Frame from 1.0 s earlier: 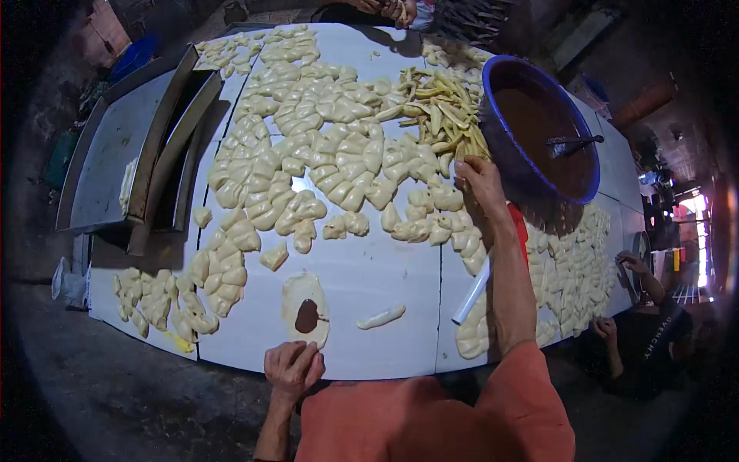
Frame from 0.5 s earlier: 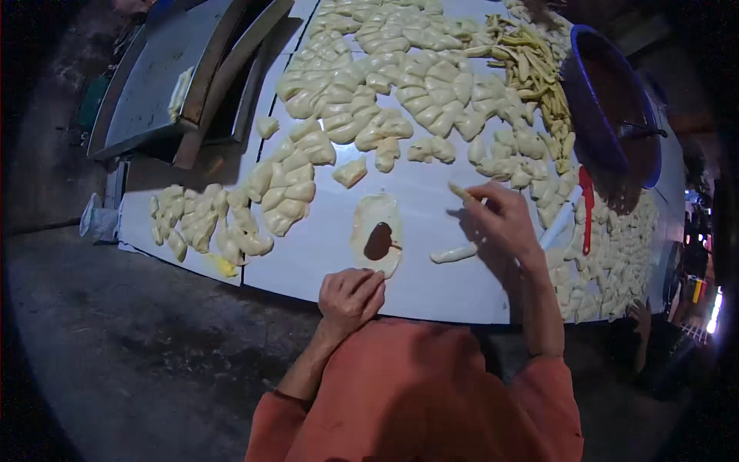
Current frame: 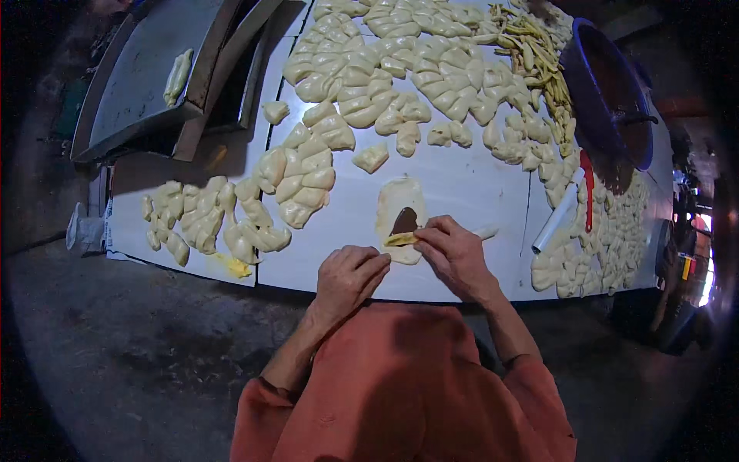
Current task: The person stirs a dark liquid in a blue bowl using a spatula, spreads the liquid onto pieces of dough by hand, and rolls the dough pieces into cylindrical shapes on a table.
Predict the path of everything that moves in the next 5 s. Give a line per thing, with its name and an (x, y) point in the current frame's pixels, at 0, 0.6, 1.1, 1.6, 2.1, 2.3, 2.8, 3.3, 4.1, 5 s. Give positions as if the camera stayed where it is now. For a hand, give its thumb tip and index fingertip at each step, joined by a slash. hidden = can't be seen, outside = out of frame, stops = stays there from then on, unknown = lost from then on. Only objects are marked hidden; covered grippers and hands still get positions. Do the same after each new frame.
flattened dough piece with chocolate filling: (401, 221) (403, 220) (401, 217) (402, 210) (402, 211) (402, 209) (401, 208) (403, 204) (400, 192) (405, 187)
left hand: (385, 268)/(386, 258) (385, 249)/(381, 244) (378, 243)/(388, 229) (391, 235)/(387, 226) (387, 235)/(384, 225) (382, 229)/(380, 220) (401, 236)/(390, 182) (385, 234)/(382, 198) (385, 211)/(388, 198) (389, 203)/(389, 188)
right hand: (417, 249)/(418, 233) (426, 257)/(430, 247) (430, 242)/(426, 228) (421, 230)/(431, 225) (422, 234)/(427, 224) (424, 225)/(431, 224) (411, 227)/(415, 185) (420, 231)/(422, 189) (423, 211)/(419, 191) (423, 194)/(425, 181)

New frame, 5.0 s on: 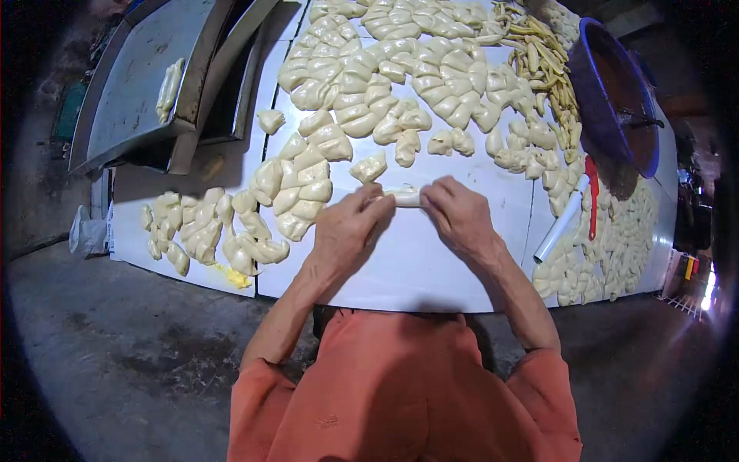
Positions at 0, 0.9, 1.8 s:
flattened dough piece with chocolate filling: (404, 198) (406, 186) (474, 233)
left hand: (388, 214)/(388, 199) (385, 196)/(386, 183) (456, 256)/(456, 233)
right hand: (423, 204)/(425, 191) (427, 191)/(426, 175) (491, 251)/(492, 218)

